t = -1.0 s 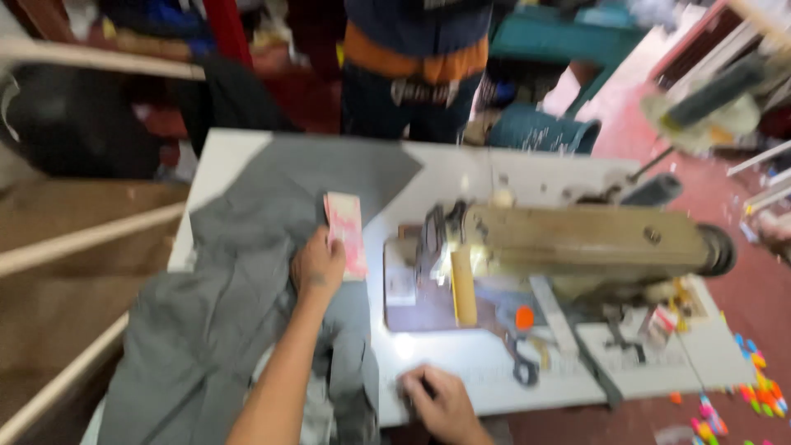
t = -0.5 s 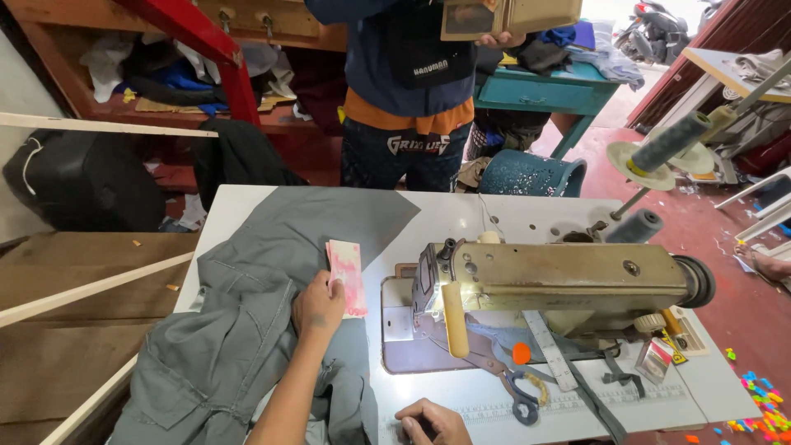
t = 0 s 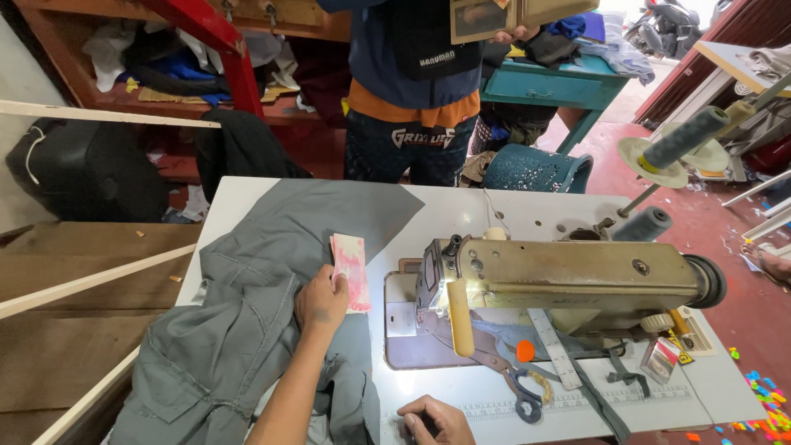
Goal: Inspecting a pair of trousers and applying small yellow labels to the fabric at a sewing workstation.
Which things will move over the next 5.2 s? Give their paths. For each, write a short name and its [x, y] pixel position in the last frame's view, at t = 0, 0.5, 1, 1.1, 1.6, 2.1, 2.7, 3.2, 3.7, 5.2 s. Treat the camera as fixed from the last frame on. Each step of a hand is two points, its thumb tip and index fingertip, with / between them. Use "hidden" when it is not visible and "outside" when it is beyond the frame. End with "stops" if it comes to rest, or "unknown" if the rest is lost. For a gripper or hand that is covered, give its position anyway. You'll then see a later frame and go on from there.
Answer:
pink and purple banknotes: [351, 272] [348, 273] [350, 274] [350, 274] [352, 276] [355, 306] [420, 381] [415, 385] [437, 393] outside
left hand: [340, 276]/[334, 287] [338, 277]/[332, 286] [340, 277]/[333, 288] [339, 277]/[333, 289] [328, 273]/[333, 284] [341, 296]/[340, 290] [412, 395]/[404, 341] [408, 382]/[404, 381] [425, 408]/[436, 384] outside
right hand: [407, 411]/[399, 417] [406, 414]/[399, 414] [407, 414]/[398, 415] [407, 414]/[399, 415] [407, 413]/[399, 414] [411, 404]/[404, 405] [421, 390]/[414, 375] [431, 391]/[437, 366] [436, 395]/[432, 375] [427, 398]/[427, 394]

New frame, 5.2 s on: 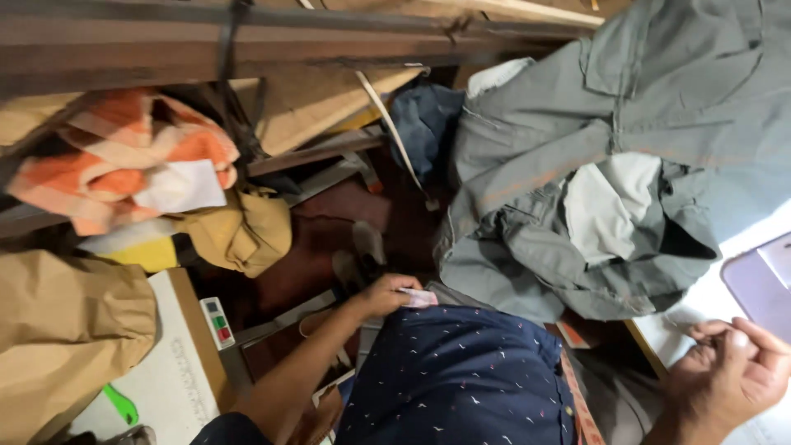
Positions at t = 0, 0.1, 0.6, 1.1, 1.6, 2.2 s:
pink and purple banknotes: [419, 298] [421, 298] [441, 301] [464, 304] hidden hidden
left hand: [421, 302]/[424, 299] [420, 301]/[430, 301] [442, 308]/[466, 298] [469, 303]/[463, 299] [468, 288]/[478, 272] [463, 314]/[468, 307]
right hand: [737, 328]/[738, 326] [737, 329]/[738, 327] [723, 318]/[728, 318] [710, 317]/[706, 310] stops

